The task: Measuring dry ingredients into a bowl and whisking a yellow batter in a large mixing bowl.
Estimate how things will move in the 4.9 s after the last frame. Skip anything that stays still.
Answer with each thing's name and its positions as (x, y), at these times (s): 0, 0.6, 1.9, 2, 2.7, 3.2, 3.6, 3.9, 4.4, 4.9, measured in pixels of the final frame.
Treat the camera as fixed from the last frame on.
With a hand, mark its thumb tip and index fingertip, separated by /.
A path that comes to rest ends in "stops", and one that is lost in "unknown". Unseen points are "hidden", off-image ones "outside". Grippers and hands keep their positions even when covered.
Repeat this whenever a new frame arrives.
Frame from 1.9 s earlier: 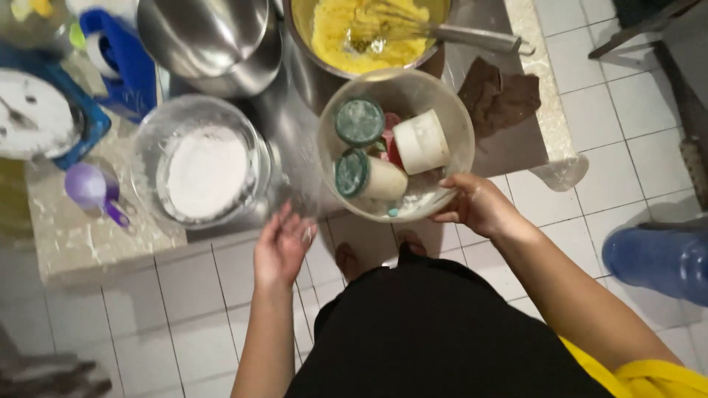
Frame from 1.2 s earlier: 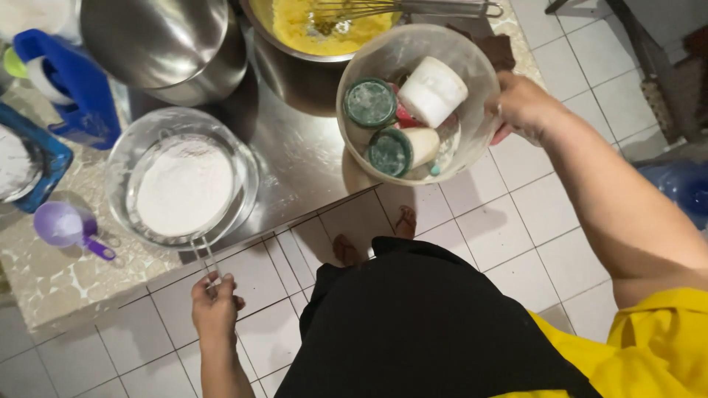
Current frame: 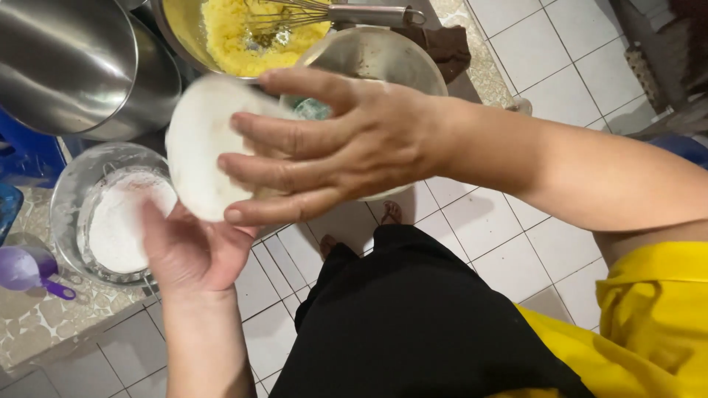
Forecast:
white plastic jar: (246, 155) (260, 202) (255, 203) (254, 200) (257, 198) (252, 196) (253, 194) (253, 194) (255, 207) (258, 204)
white round lid: (216, 148) (261, 196) (249, 202) (248, 201) (256, 196) (250, 193) (250, 191) (250, 191) (253, 193) (257, 194)
green-lidded jar of cream powder: (334, 175) (334, 175) (383, 97) (376, 85) (362, 82) stops
small teal measuring spoon: (404, 165) (404, 165) (404, 165) (404, 165) (392, 136) (380, 106) (446, 74) (457, 86) (244, 162) (242, 152)
left hand: (143, 203)/(214, 128) (256, 199)/(226, 193) (284, 201)/(224, 180) (284, 201)/(223, 179) (286, 198)/(225, 179) (280, 197)/(217, 180) (188, 229)/(200, 223) (171, 259)/(182, 258) (270, 233)/(221, 201) (280, 226)/(229, 187)
right hand: (245, 171)/(231, 213) (377, 124)/(365, 103) (376, 127)/(375, 81) (377, 105)/(385, 78) (388, 158)/(397, 162) (376, 103)/(372, 112) (464, 79)/(454, 68) (474, 85)/(467, 73) (231, 226)/(257, 188) (226, 236)/(250, 186)

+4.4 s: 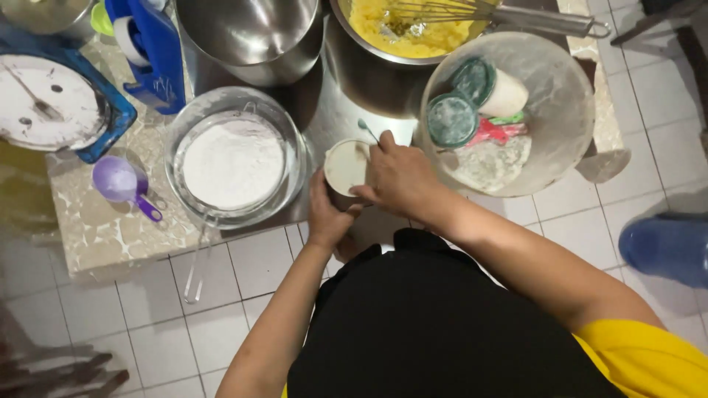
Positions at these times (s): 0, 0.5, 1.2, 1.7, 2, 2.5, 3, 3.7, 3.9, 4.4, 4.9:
white plastic jar: (347, 180) (345, 179) (349, 178) (356, 176) (349, 176) (349, 175) (347, 177) (344, 184) (335, 186) (281, 182) (190, 191)
white round lid: (351, 167) (350, 170) (353, 170) (348, 134) (344, 111) (330, 94) stops
small teal measuring spoon: (370, 133) (359, 123) (354, 121) (350, 108) (357, 70) (365, 176) (363, 172) (352, 190) (343, 187) (295, 183) (228, 168)
left hand: (361, 208)/(326, 166) (367, 205)/(329, 156) (369, 202)/(330, 158) (368, 202)/(330, 156) (364, 202)/(314, 155) (364, 202)/(322, 149) (357, 203)/(319, 150) (351, 207)/(322, 160) (350, 209)/(322, 163) (300, 202)/(275, 169) (215, 205)/(152, 171)
right hand: (349, 187)/(378, 160) (330, 198)/(363, 157) (332, 199)/(362, 154) (319, 141)/(356, 140) (322, 114)/(356, 95) (377, 176)/(374, 171) (375, 177)/(371, 167) (360, 189)/(363, 189) (358, 185)/(359, 188) (306, 177)/(312, 182) (246, 167)/(251, 168)

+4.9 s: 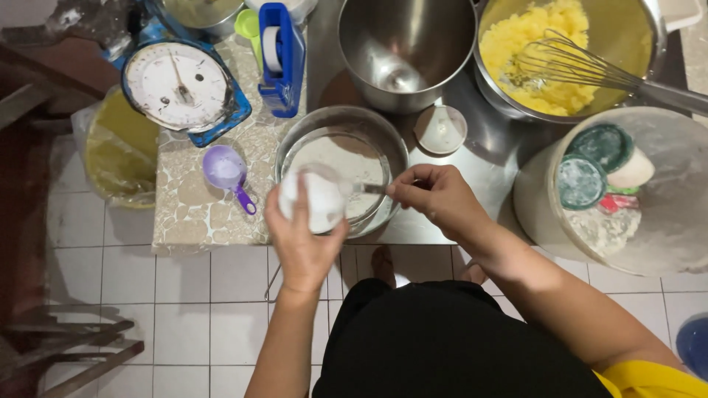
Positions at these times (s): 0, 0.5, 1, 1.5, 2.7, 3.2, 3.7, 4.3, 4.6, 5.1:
white plastic jar: (313, 199) (288, 205) (300, 209) (286, 199) (306, 206) (285, 205) (311, 209) (298, 206) (284, 207) (312, 213)
small teal measuring spoon: (368, 188) (324, 195) (326, 203) (337, 178) (331, 201) (353, 183) (330, 209) (343, 198) (350, 189) (331, 213)
left hand: (338, 218)/(301, 177) (314, 222)/(256, 188) (327, 223)/(307, 192) (311, 214)/(278, 180) (331, 222)/(315, 187) (311, 220)/(258, 189) (334, 226)/(298, 190) (324, 222)/(304, 187) (309, 222)/(261, 190) (336, 227)/(304, 195)
right hand: (388, 191)/(389, 192) (343, 199)/(343, 200) (340, 194)/(339, 197) (357, 179)/(361, 174) (345, 192)/(345, 193) (373, 187)/(364, 190) (336, 207)/(331, 203) (357, 190)/(356, 186) (368, 191)/(359, 195) (338, 210)/(333, 207)

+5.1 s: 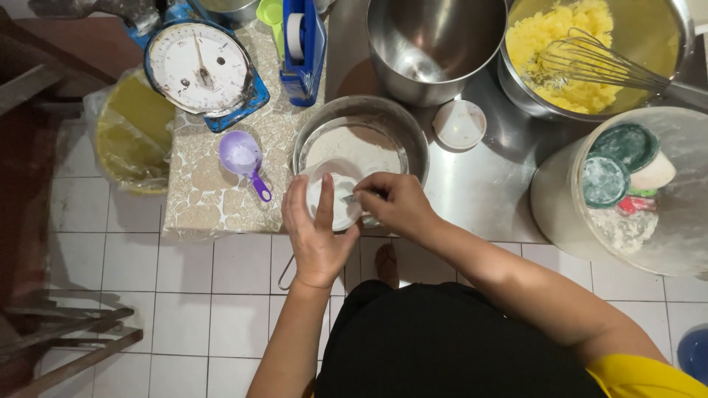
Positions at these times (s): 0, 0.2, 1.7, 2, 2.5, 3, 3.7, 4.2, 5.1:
white plastic jar: (334, 196) (335, 196) (330, 191) (330, 191) (292, 194) (376, 221) (530, 197) (494, 199) (513, 201)
white round lid: (458, 125) (458, 125) (458, 125) (458, 125) (458, 125) (458, 125) (458, 125) (468, 122) (520, 197)
small teal measuring spoon: (353, 197) (358, 192) (352, 191) (355, 189) (371, 172) (406, 158) (573, 167) (697, 174) outside
left hand: (356, 212)/(330, 176) (359, 215)/(348, 181) (350, 209)/(332, 171) (354, 208)/(348, 173) (320, 213)/(263, 177) (395, 250)/(358, 188) (575, 256)/(527, 214) (487, 141)/(460, 104) (536, 232)/(529, 169)
right hand: (361, 195)/(355, 192) (365, 187)/(361, 184) (364, 186)/(360, 182) (368, 183)/(366, 181) (384, 184)/(376, 182) (423, 170)/(421, 160) (470, 161)/(467, 148) outside outside

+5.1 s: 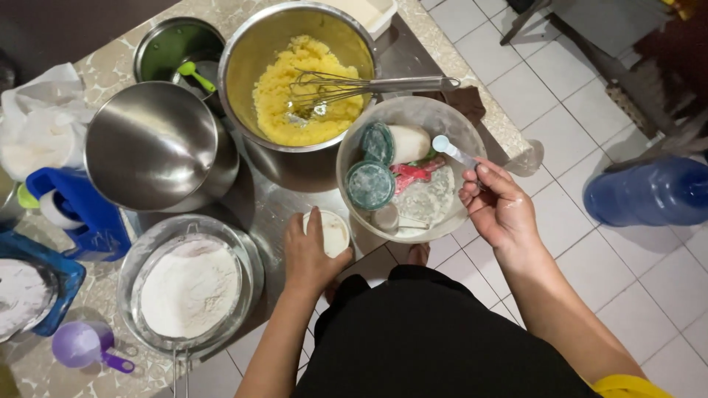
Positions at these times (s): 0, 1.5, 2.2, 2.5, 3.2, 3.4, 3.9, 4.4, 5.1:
small jar of white powder: (371, 189) (375, 188) (361, 201) (317, 245) (317, 247) (314, 247) (315, 244) (317, 245) (284, 253)
flour-dusted green lid: (370, 186) (380, 185) (370, 200) (322, 245) (316, 245) (312, 249) (312, 247) (380, 189) hidden
small teal measuring spoon: (456, 154) (455, 153) (403, 152) (329, 227) (319, 233) (315, 219) (310, 214) (397, 157) (345, 219)
left hand: (352, 254)/(315, 208) (372, 219)/(370, 162) (380, 246)/(361, 141) (331, 281)/(308, 196) (345, 261)/(299, 222) (346, 256)/(303, 220) (346, 261)/(303, 225) (347, 260)/(295, 231) (317, 269)/(250, 241)
right hand: (481, 169)/(477, 160) (463, 186)/(457, 173) (403, 208)/(396, 173) (347, 257)/(342, 248) (339, 261)/(331, 252) (330, 256)/(325, 245) (326, 254)/(320, 240) (390, 192)/(399, 179) (370, 215)/(359, 197)

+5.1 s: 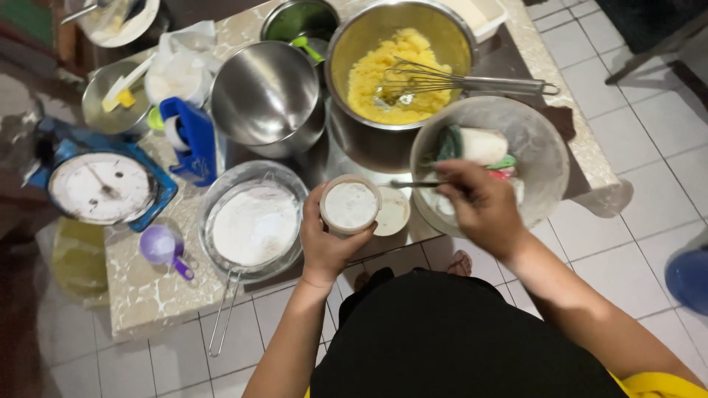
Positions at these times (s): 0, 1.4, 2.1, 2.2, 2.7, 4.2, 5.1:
small jar of white powder: (350, 205) (211, 242) (169, 258) (164, 263) (188, 260) (177, 260) (193, 250)
small teal measuring spoon: (415, 185) (221, 240) (212, 214) (226, 229) (188, 258) (193, 237) (218, 239)
left hand: (375, 226)/(324, 185) (242, 253)/(218, 227) (204, 261)/(136, 240) (197, 266)/(123, 251) (218, 269)/(146, 247) (206, 266)/(141, 244) (215, 263)/(186, 228)
right hand: (438, 187)/(434, 167) (232, 235)/(229, 233) (237, 221)/(225, 215) (244, 230)/(234, 232) (207, 258)/(202, 264) (217, 236)/(205, 241) (224, 233)/(225, 227)

